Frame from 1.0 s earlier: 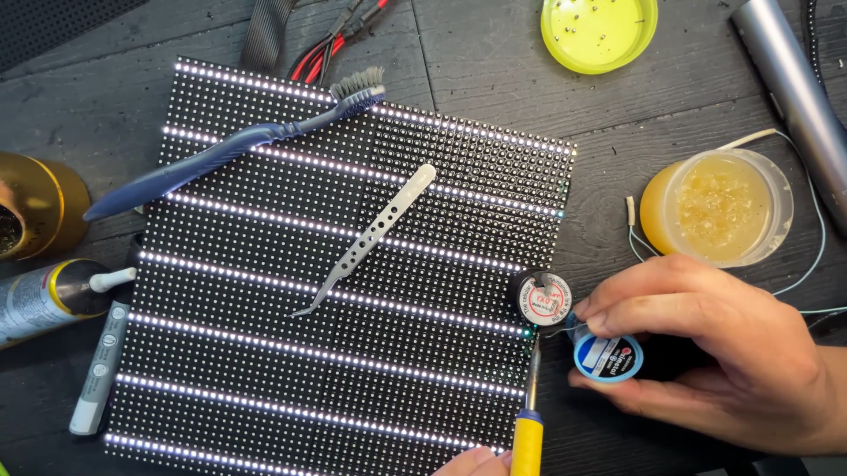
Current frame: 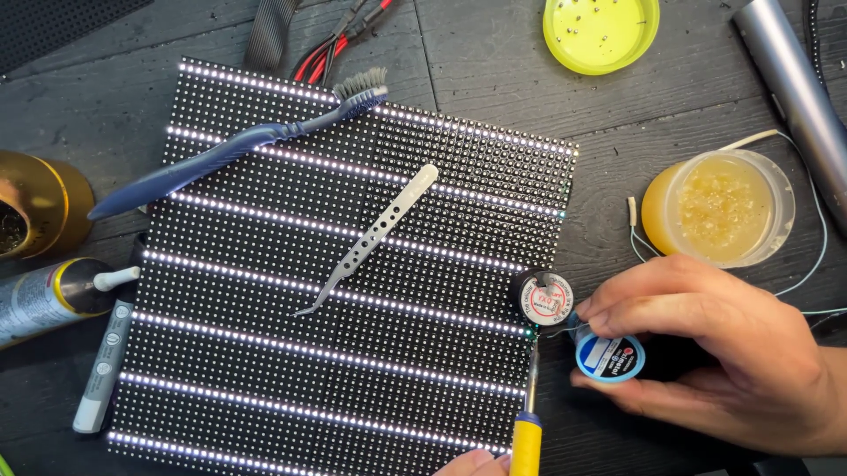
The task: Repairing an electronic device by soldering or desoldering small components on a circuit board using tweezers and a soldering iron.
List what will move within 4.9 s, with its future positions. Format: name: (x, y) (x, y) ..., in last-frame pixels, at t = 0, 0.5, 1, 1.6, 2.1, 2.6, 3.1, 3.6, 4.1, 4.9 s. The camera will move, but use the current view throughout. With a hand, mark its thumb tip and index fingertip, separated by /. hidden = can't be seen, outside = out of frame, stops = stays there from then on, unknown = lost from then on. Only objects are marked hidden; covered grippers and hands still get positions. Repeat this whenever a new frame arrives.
blue solder wire spool: (607, 353) (605, 355) (598, 343) (620, 320) (627, 335) (603, 346) (653, 331) stops
perforated metal tweezers: (373, 237) (373, 237) (373, 237) (373, 237) (373, 237) (373, 237) (373, 237) (386, 233) (464, 265) (453, 335)
right hand: (592, 390)/(602, 331) (587, 393)/(597, 333) (578, 398)/(590, 361) outside outside outside unknown

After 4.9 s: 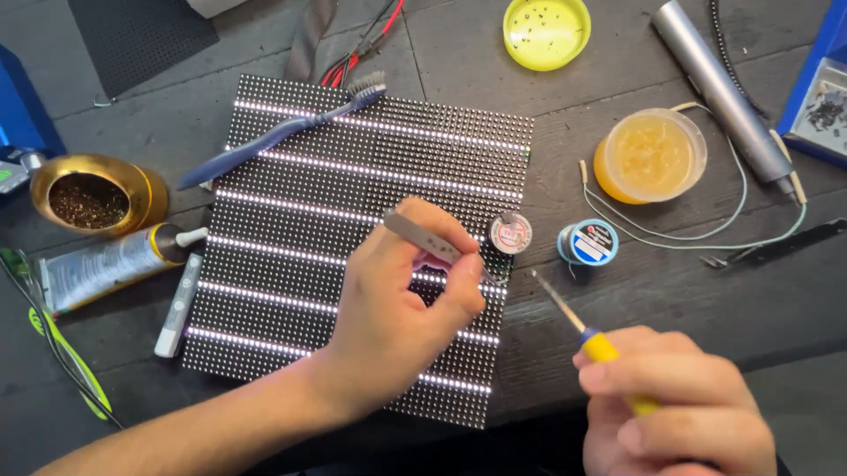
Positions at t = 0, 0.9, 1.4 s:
yellow and blue soldering iron: (614, 366) (600, 329) (600, 324)
perforated metal tweezers: (437, 246) (443, 269) (443, 273)
left hand: (473, 262)/(468, 258) (470, 243)/(462, 244) (476, 242)/(468, 234)
right hand: (702, 471)/(643, 436) (611, 370)/(611, 399) (602, 366)/(604, 351)

